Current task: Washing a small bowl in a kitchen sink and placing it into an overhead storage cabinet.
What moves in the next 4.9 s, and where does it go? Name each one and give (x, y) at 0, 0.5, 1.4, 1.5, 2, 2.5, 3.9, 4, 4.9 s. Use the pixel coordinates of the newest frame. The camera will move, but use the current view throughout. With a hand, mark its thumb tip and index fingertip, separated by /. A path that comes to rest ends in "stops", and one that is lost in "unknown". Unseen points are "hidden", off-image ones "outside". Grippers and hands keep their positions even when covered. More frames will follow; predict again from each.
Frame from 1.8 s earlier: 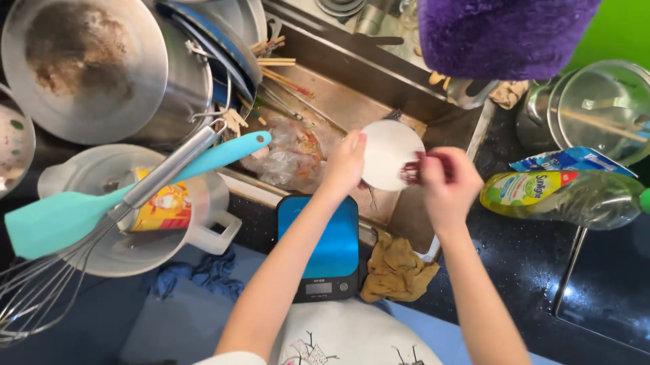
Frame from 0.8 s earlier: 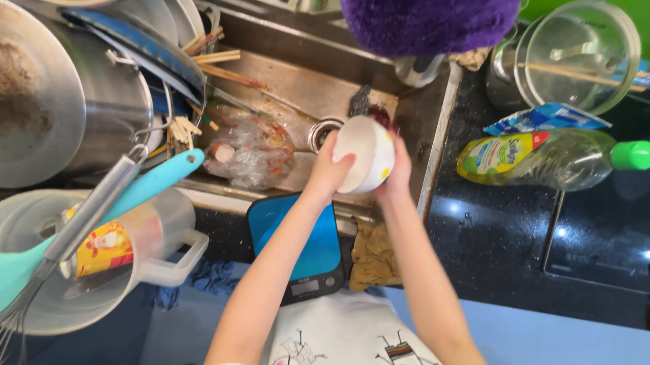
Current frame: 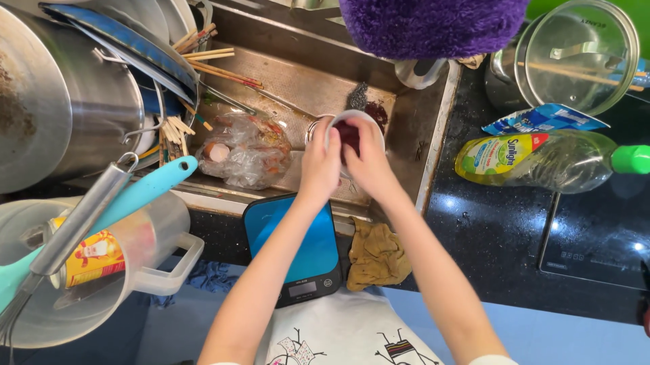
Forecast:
small white bowl with yellow flowers: (357, 137) (359, 139) (368, 132) (367, 129) (358, 129) (348, 131) (357, 124) (363, 122) (363, 106)
dark red scrubbing cloth: (348, 136) (361, 152) (378, 172) (374, 169) (374, 167) (406, 141) (382, 87) stops
left hand: (334, 130)/(331, 116) (342, 124)/(339, 111) (330, 50)/outside (349, 51)/outside (345, 110)/(335, 77) (325, 124)/(331, 104) (339, 116)/(333, 107) (344, 110)/(331, 103) (369, 126)/(354, 137)
right hand: (344, 144)/(348, 124) (349, 156)/(344, 151) (374, 154)/(367, 148) (372, 147)/(366, 143) (366, 148)/(360, 139) (402, 132)/(397, 121) (380, 114)/(377, 106) (374, 126)/(374, 112) (370, 122)/(363, 116)

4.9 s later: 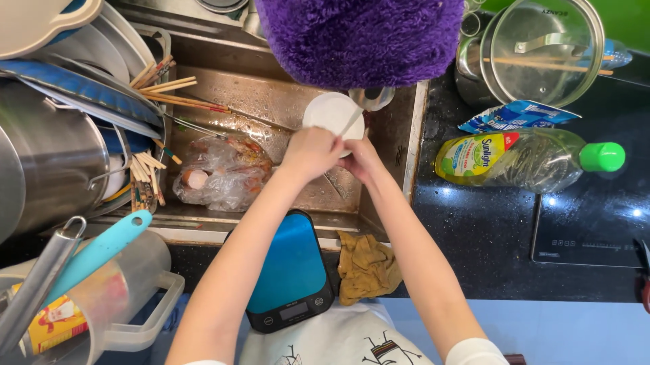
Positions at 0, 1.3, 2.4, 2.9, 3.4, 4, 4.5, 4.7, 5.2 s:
left hand: (339, 141)/(327, 153) (338, 149)/(345, 144) (319, 114)/(323, 115) (318, 110)/(330, 109) (322, 115)/(337, 109) (309, 115)/(323, 95) (359, 138)/(361, 112) (358, 133)/(357, 136) (332, 106)/(328, 111)
right hand: (344, 132)/(338, 126) (355, 120)/(353, 114) (329, 130)/(321, 126) (329, 144)/(321, 145) (329, 139)/(324, 132) (349, 119)/(348, 112) (359, 121)/(349, 115) (363, 114)/(354, 108) (352, 118)/(347, 117)

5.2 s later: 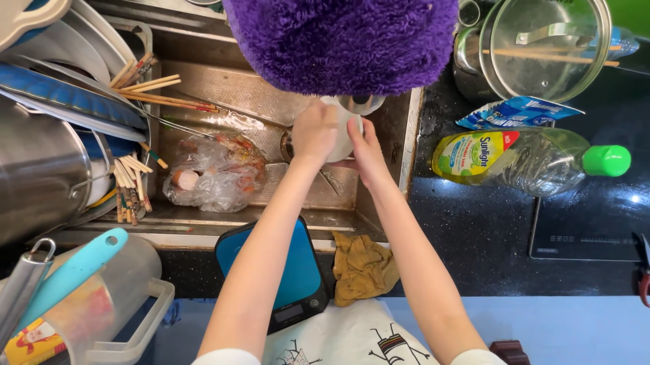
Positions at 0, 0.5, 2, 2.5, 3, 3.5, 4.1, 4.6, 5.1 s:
small white bowl with yellow flowers: (338, 130) (313, 113) (340, 123) (337, 133) (338, 158) (358, 178) (350, 193) (395, 247) hidden
left hand: (332, 106)/(328, 110) (300, 103)/(302, 101) (323, 118)/(315, 98) (310, 60)/(313, 41) (293, 154)/(277, 131) (304, 177)/(295, 154) (310, 174)/(304, 155) (343, 246)/(345, 221) unknown
right hand: (354, 118)/(348, 116) (324, 129)/(331, 106) (353, 143)/(347, 134) (347, 160)/(348, 137) (365, 167)/(353, 137) (370, 202)/(349, 181) (376, 208)/(355, 190) (414, 278)/(400, 251) unknown

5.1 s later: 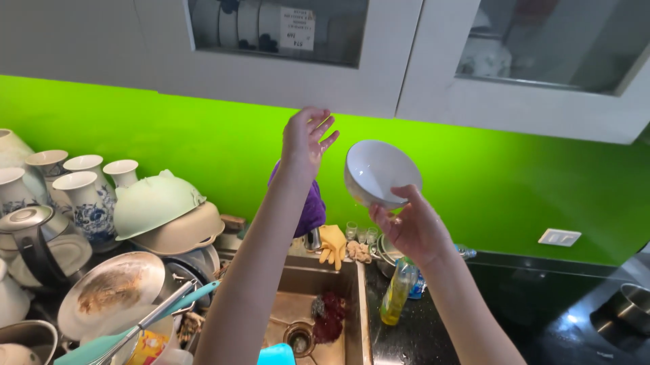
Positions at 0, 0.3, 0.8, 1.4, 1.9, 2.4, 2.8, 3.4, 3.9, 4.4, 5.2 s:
small white bowl with yellow flowers: (382, 174) (384, 177) (378, 157) (309, 96) outside outside (305, 3) outside outside outside (284, 3)
white cabinet door with glass pane and sticker: (279, 35) (269, 33) (251, 55) (22, 57) (24, 32) stops
second small white bowl with yellow flowers: hidden hidden hidden hidden hidden hidden hidden (207, 2) outside outside outside
left hand: (316, 108)/(317, 102) (302, 76)/(304, 79) (239, 108)/(255, 120) outside/(14, 162) (132, 201)/(164, 210) (194, 26)/(201, 29) outside outside outside outside outside
right hand: (395, 190)/(380, 199) (394, 187)/(386, 196) (387, 173)/(387, 177) (323, 106)/(324, 116) outside outside outside outside outside outside outside

